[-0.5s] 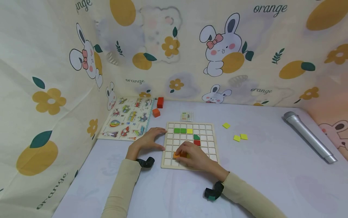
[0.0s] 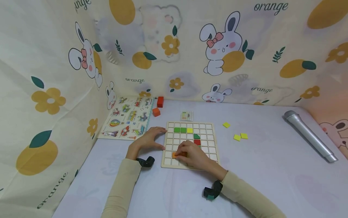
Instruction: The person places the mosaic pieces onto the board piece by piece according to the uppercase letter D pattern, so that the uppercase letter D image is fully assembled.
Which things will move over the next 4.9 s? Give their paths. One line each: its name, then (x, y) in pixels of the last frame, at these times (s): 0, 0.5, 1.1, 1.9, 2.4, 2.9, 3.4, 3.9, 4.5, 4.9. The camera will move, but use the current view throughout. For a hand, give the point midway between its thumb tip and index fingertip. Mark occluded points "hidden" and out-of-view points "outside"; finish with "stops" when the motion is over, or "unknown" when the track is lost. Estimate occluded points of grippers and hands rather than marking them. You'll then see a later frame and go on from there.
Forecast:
yellow square tile: (237, 137) (237, 137) (237, 137) (237, 137) (237, 138) (227, 138) (190, 143) (176, 147) stops
right hand: (179, 157) (181, 153) (208, 139) (238, 137) (239, 139) (229, 139) (193, 144) (179, 148) stops

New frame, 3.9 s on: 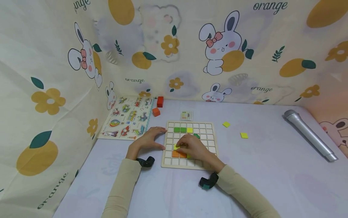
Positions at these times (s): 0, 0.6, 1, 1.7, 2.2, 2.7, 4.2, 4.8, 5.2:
yellow square tile: (226, 124) (226, 124) (226, 124) (226, 124) (227, 124) (227, 124) (178, 142) stops
right hand: (179, 148) (179, 148) (178, 148) (186, 139) (214, 129) (227, 124) (181, 141) stops

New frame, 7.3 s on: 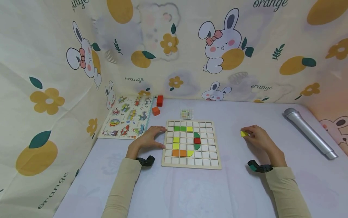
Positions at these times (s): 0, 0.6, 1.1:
yellow square tile: (244, 134) (230, 129) (195, 134)
right hand: (246, 134) (233, 129) (198, 134)

